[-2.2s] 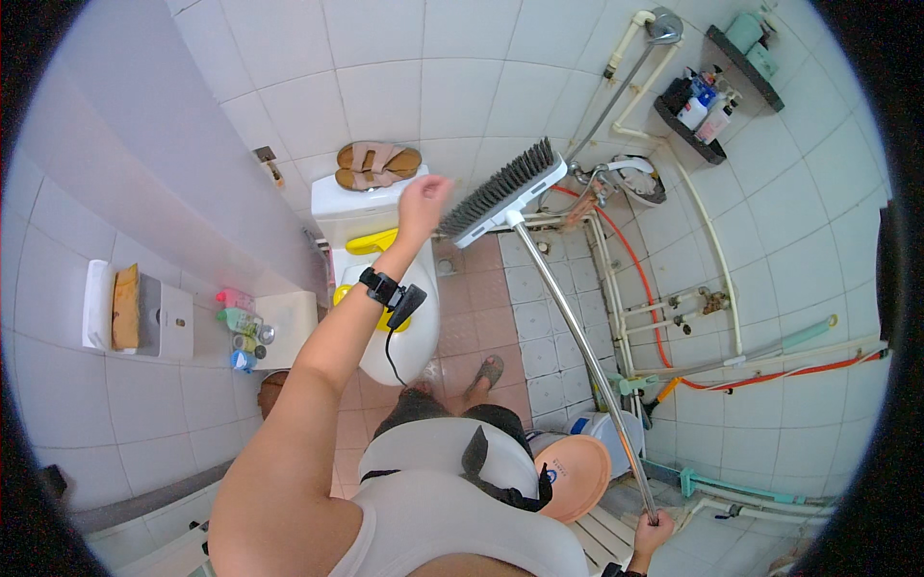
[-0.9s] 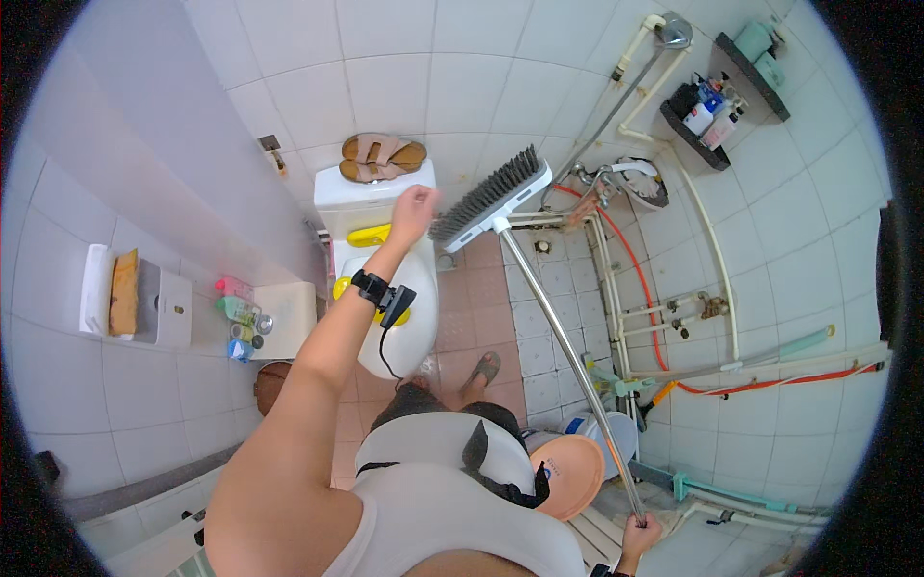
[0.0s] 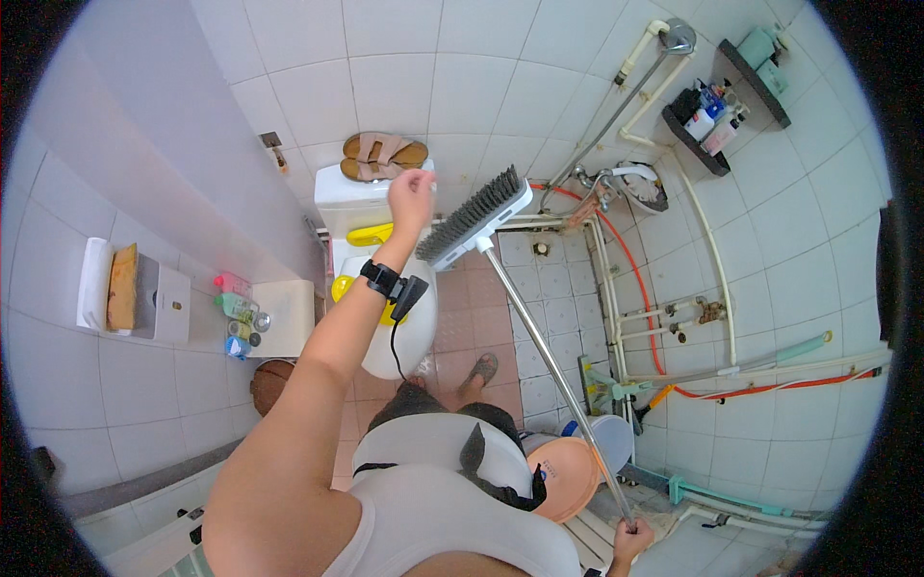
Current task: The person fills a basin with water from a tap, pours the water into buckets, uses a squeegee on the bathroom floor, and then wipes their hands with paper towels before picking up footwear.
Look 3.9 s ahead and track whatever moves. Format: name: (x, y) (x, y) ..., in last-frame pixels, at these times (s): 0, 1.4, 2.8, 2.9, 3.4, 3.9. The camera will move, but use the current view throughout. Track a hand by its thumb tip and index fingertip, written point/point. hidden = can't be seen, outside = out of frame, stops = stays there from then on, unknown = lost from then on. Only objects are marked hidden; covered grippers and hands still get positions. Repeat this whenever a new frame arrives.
long-handled floor brush with squeegee: (531, 329) (520, 345) (509, 355) stops
left hand: (432, 168)/(429, 175) (438, 164)/(437, 175) (460, 198)/(455, 202) (462, 195)/(458, 209) (447, 197)/(446, 207) (345, 187)/(356, 193)

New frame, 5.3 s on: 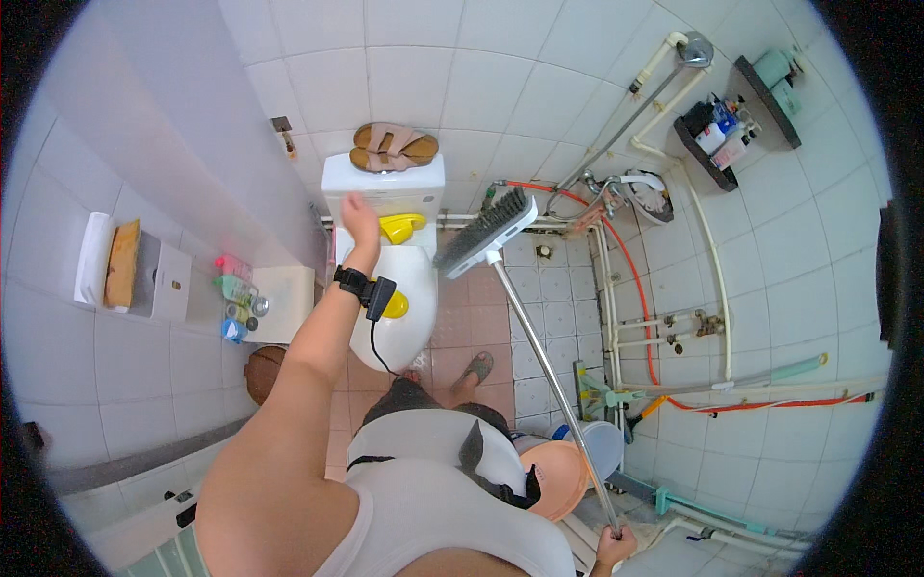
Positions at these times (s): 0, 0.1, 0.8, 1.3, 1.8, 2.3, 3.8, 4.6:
long-handled floor brush with squeegee: (533, 338) (532, 333) (519, 336) (527, 334) (529, 334) (534, 336) (510, 350) (560, 333)
left hand: (366, 186)/(369, 189) (360, 190)/(362, 196) (352, 190)/(357, 196) (394, 200)/(400, 215) (408, 203)/(415, 214) (428, 221)/(408, 243) (459, 197)/(461, 200) (430, 212)/(431, 218)

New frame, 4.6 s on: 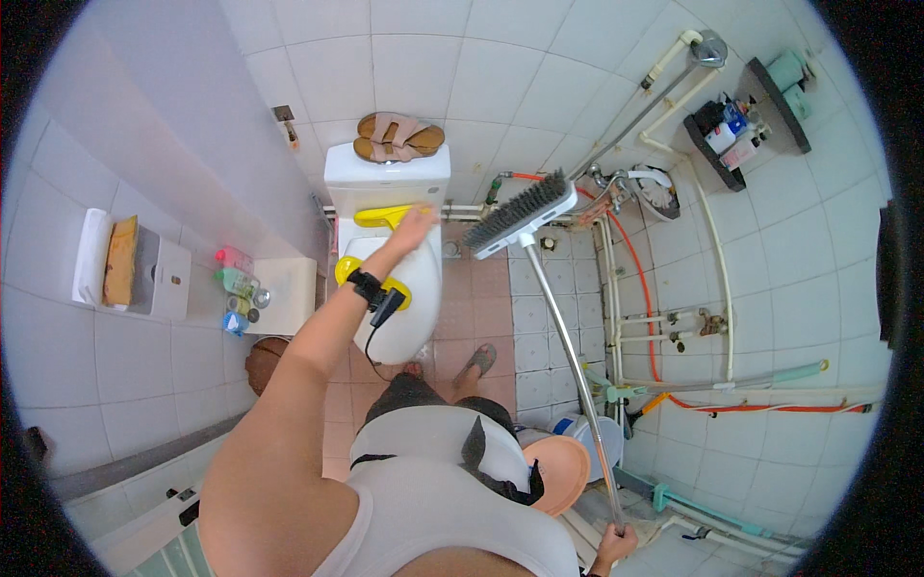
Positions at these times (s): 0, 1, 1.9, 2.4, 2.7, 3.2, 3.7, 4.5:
long-handled floor brush with squeegee: (563, 329) (549, 333) (541, 327) (540, 336) (562, 331) (555, 328) (561, 335) (545, 331)
left hand: (434, 206)/(435, 211) (396, 191)/(393, 202) (443, 214)/(449, 232) (411, 203)/(410, 214) (344, 192)/(351, 197) (457, 224)/(455, 239) (386, 193)/(391, 197) (461, 219)/(456, 227)

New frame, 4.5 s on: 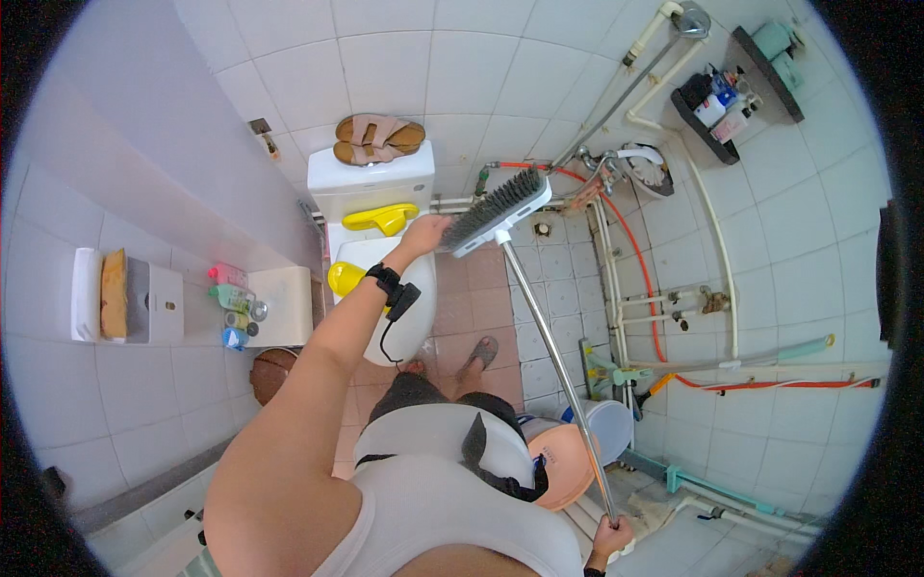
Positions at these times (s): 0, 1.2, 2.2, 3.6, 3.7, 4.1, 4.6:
long-handled floor brush with squeegee: (544, 323) (551, 330) (559, 352) (606, 337) stops
left hand: (449, 216)/(445, 225) (409, 226)/(406, 233) (351, 258)/(351, 265) (413, 249)/(423, 250) (400, 256)/(415, 255) (315, 355)/(349, 336) (239, 423)/(260, 399)
right hand: (611, 518)/(615, 527) (616, 517)/(616, 529) (676, 389)/(676, 385) (597, 363)/(599, 356) (589, 360)/(590, 352) (393, 376)/(395, 351) (306, 396)/(305, 382)

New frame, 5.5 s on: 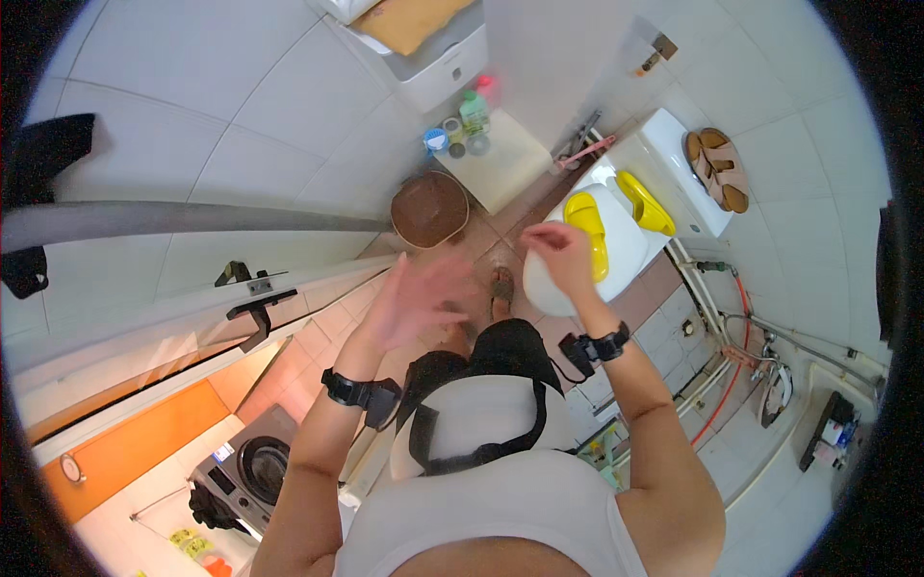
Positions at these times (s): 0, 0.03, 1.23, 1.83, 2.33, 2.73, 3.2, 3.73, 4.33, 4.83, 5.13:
white paper towel roll: (346, 7) (346, 7) outside outside (402, 266) (468, 264) (475, 289) (480, 304) (509, 324) (718, 237) outside
white paper towel sheet: hidden hidden hidden hidden hidden hidden hidden (386, 311) (401, 344) (333, 370) (315, 346)
left hand: (404, 250)/(460, 251) (399, 250)/(455, 250) (341, 320)/(341, 328) (346, 345)/(343, 349) (382, 300)/(357, 254) (413, 306)/(413, 297) (422, 312)/(406, 289) (375, 322)/(369, 311) (383, 330)/(374, 321) (316, 366)/(314, 377) (317, 365)/(307, 368)
right hand: (524, 242)/(522, 233) (540, 232)/(539, 223) outside outside (418, 271)/(397, 216) (491, 219)/(444, 236) (501, 238)/(454, 248) (501, 261)/(466, 268) (511, 313)/(511, 280) (740, 226)/(726, 193) (487, 8)/outside

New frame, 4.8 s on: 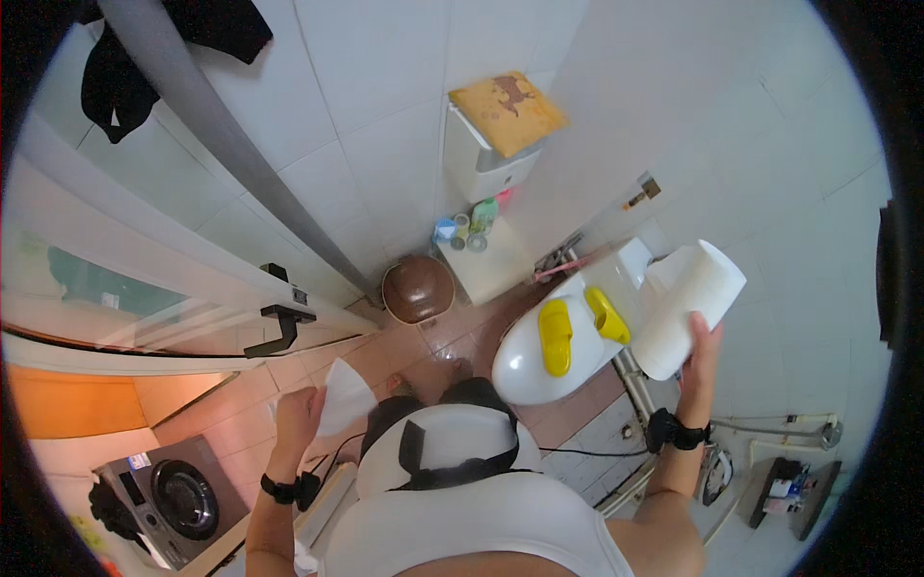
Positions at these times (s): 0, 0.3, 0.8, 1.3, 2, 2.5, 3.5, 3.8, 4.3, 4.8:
white paper towel roll: (689, 310) (593, 119) (519, 79) stops
white paper towel sheet: (338, 397) (328, 368) (324, 377) (365, 347) (410, 316) (429, 317) (478, 314) (416, 336) (448, 353) (535, 366)
left hand: (323, 388)/(314, 399) (326, 387)/(311, 388) (324, 398)/(310, 395) (369, 376)/(355, 353) (391, 317)/(427, 314) (399, 332)/(435, 326) (342, 316)/(393, 305) (352, 317)/(420, 321) (382, 323)/(455, 338) (323, 307)/(393, 306)
right hand: (702, 304)/(692, 291) (592, 149)/(606, 97) (526, 104)/(524, 65) (447, 277)/(438, 228) (435, 377)/(420, 356) (455, 363)/(431, 350) (484, 352)/(489, 324) (440, 375)/(422, 363) (464, 378)/(454, 368) (580, 337)/(580, 313)

